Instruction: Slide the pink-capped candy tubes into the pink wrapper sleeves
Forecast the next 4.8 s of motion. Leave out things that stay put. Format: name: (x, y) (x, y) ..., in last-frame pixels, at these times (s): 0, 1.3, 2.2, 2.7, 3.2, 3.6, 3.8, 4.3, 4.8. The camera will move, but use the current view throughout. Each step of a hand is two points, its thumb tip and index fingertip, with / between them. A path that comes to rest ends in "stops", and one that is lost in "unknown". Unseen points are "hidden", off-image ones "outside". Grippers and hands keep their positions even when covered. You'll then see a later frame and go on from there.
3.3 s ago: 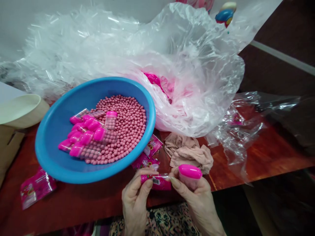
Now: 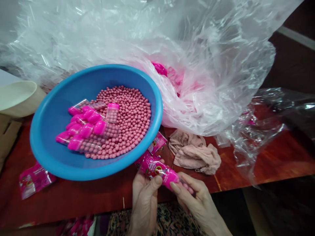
pink-capped candy tube: (179, 184) (176, 181) (171, 182) (171, 186) (165, 179) (166, 179) (167, 177) (166, 178) (162, 172)
pink printed wrapper sleeve: (157, 170) (160, 164) (164, 163) (177, 166) (177, 162) (173, 160) (171, 156) (174, 161) (162, 152)
left hand: (161, 173)/(154, 158) (168, 170)/(169, 173) (174, 181)/(177, 170) (180, 194)/(180, 190) (174, 181)/(175, 181) (171, 175)/(172, 181) (171, 173)/(173, 177) (169, 180)/(165, 169) (158, 169)/(161, 166)
right hand: (169, 180)/(171, 192) (170, 175)/(171, 190) (179, 183)/(167, 178) (174, 169)/(166, 172) (174, 168)/(169, 176) (166, 173)/(161, 173) (172, 168)/(164, 168) (161, 172)/(157, 173) (162, 183)/(161, 169)

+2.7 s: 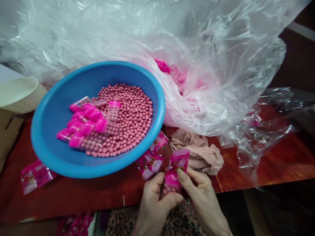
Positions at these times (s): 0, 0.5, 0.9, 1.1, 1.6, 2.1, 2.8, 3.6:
pink-capped candy tube: (171, 186) (166, 179) (166, 178) (167, 177) (166, 178) (162, 172) (177, 167) (165, 156)
pink printed wrapper sleeve: (178, 166) (178, 161) (174, 160) (172, 156) (174, 160) (162, 151) hidden hidden
left hand: (180, 194)/(180, 190) (174, 181)/(175, 181) (171, 175)/(172, 181) (172, 173)/(173, 177) (169, 180)/(165, 168) (158, 168)/(162, 165) unknown
right hand: (174, 168)/(166, 171) (174, 167)/(169, 175) (166, 173)/(161, 173) (173, 168)/(164, 167) (161, 171)/(158, 172) (162, 183)/(161, 168) (178, 167)/(174, 165) (166, 154)/(163, 150)

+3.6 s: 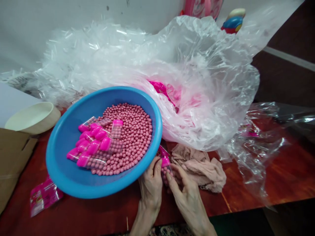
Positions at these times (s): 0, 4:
pink-capped candy tube: (167, 172) (171, 221)
left hand: (158, 161)/(163, 160) (137, 186)/(142, 205)
right hand: (167, 171)/(165, 165) (152, 224)/(147, 206)

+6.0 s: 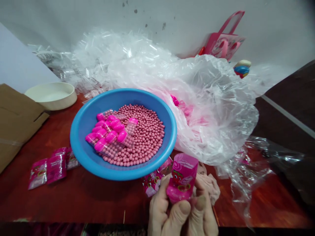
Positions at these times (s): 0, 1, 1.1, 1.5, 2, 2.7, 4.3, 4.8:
pink-capped candy tube: hidden (176, 202) (175, 206) (174, 207) (180, 194) (173, 187) (180, 198) (181, 202)
pink printed wrapper sleeve: hidden (196, 198) (198, 197) (204, 201) (205, 185) (191, 175) (184, 179) (183, 181)

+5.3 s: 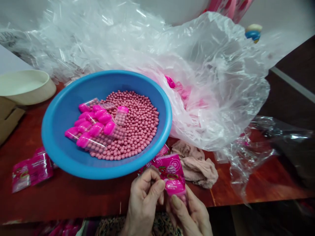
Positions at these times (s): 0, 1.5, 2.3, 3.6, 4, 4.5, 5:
pink printed wrapper sleeve: (171, 172) (174, 170) (176, 170) (191, 178) (202, 190) (207, 199) (193, 198)
left hand: (162, 177)/(161, 192) (167, 191)/(175, 197) (174, 184)/(174, 182) (184, 203)/(180, 186) (178, 198)/(179, 196) (180, 200)/(184, 197) (181, 201)/(186, 197)

